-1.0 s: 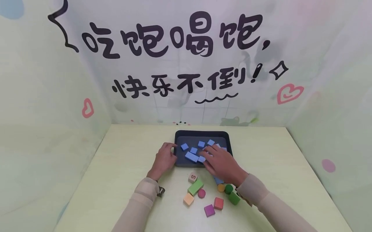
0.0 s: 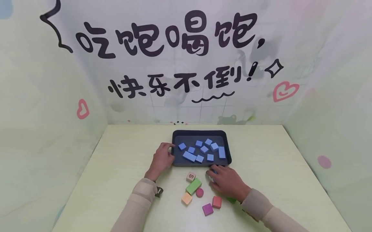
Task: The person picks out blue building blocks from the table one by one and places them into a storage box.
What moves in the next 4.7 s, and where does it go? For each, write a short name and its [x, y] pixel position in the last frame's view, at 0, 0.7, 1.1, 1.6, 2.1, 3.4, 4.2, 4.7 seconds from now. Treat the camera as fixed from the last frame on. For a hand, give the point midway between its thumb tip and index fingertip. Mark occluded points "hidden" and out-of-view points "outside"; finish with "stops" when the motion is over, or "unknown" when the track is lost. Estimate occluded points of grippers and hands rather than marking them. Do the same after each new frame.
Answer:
small blue block: [213, 172] hidden hidden hidden hidden hidden [189, 145] [191, 143]
right hand: [203, 178] [203, 177] [199, 176] [197, 167] [192, 151] [187, 141] [184, 144] [193, 147]

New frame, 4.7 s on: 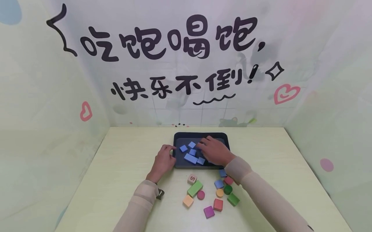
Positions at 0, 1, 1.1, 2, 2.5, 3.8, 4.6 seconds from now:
small blue block: [219, 184] [219, 184] [219, 184] [216, 183] hidden [198, 154] [199, 154]
right hand: [194, 149] [209, 184] [209, 184] [207, 183] [201, 177] [192, 153] [199, 153]

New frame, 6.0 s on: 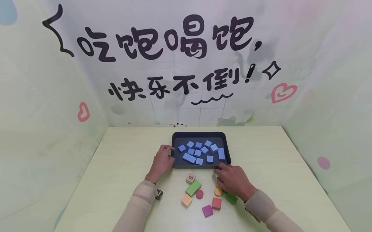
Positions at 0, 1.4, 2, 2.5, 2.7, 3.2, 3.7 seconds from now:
small blue block: [219, 171] hidden hidden hidden [185, 158] hidden hidden
right hand: [211, 176] [199, 179] [195, 173] [186, 160] [181, 158] [174, 161] [173, 161]

